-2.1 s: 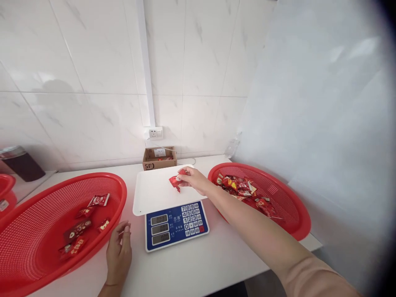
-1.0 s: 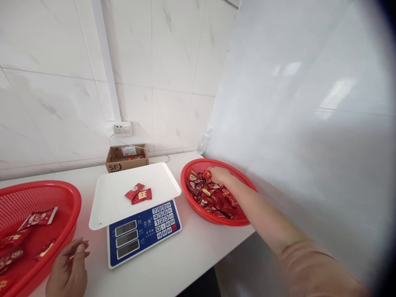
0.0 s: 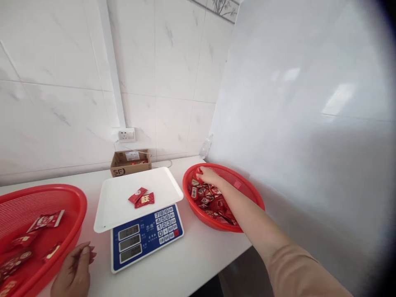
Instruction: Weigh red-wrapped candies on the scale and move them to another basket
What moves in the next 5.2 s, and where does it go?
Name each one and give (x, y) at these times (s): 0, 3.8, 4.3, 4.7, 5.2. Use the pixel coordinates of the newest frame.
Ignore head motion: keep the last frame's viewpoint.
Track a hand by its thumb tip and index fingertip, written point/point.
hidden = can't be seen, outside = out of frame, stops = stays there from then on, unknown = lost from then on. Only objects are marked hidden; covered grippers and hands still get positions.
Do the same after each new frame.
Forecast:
red and yellow candy packet: (199, 174) (152, 189) stops
small orange-red candy: hidden hidden (218, 186) (197, 188) (203, 190)
right hand: (197, 174)/(197, 173) (237, 214)/(234, 211) (217, 194)/(214, 192) (199, 192)/(196, 191) (208, 191)/(202, 192)

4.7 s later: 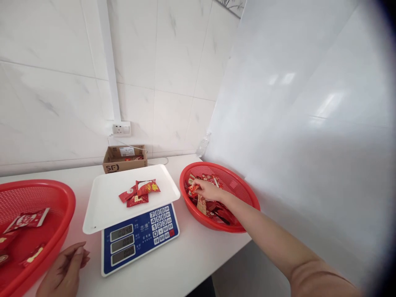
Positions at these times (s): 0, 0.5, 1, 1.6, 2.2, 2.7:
long beige snack packet: (202, 203) (208, 202) (164, 188) (143, 202) stops
small orange-red candy: (194, 187) (200, 189) (167, 175) (166, 192) (151, 188) (147, 186)
right hand: (197, 191)/(194, 190) (206, 190)/(200, 191) (168, 176)/(167, 177) (164, 193)/(168, 192) (150, 190)/(152, 188) (147, 186)/(150, 185)

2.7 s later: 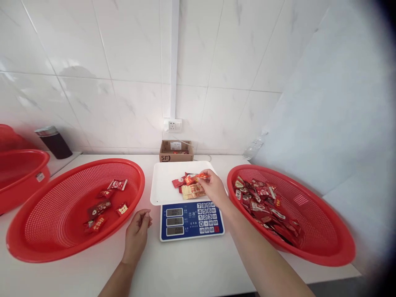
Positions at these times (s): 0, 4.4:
long beige snack packet: (192, 191) (204, 191)
left hand: (149, 214)/(149, 213) (200, 199)/(197, 178)
right hand: (198, 178)/(200, 177) (246, 261)/(238, 257)

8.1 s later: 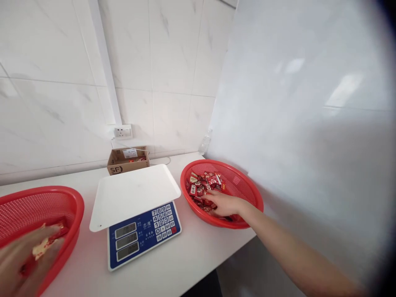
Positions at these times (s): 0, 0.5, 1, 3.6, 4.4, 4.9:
red and white candy packet: hidden hidden (179, 168) (125, 194) stops
red patterned candy packet: hidden (219, 180) (188, 166) (152, 192) stops
bunch of dark red candies: hidden hidden hidden (197, 185) (187, 162) (147, 176)
right hand: (210, 214)/(200, 198) (221, 186)/(214, 182) (189, 168)/(189, 164) (199, 192)/(196, 178) (186, 165)/(184, 162) (141, 176)/(141, 176)

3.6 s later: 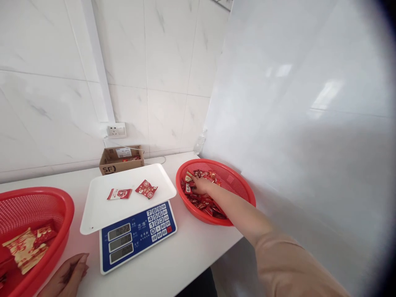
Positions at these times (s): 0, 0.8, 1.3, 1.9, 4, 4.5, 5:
bunch of dark red candies: (192, 184) (182, 161) (141, 175) (141, 183) (135, 193) stops
small orange-red candy: hidden hidden hidden hidden (216, 186) (206, 175) (136, 194)
right hand: (194, 191)/(191, 177) (181, 164)/(179, 162) (135, 176)/(136, 175) (140, 182)/(137, 173) (217, 195)/(213, 193) (205, 177)/(208, 179) (143, 184)/(146, 184)

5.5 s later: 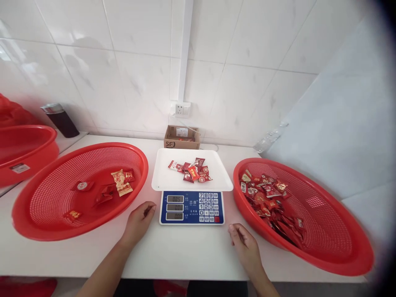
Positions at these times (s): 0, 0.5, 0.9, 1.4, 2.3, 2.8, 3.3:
bunch of dark red candies: (191, 171) (191, 171) (191, 171) (191, 171) (201, 167) (154, 134) (71, 165)
left hand: (155, 207)/(156, 210) (155, 208)/(154, 207) (133, 220)/(127, 208) (149, 193)/(146, 184) (207, 175)/(206, 165) (156, 140)/(155, 134) (131, 147)/(128, 147)

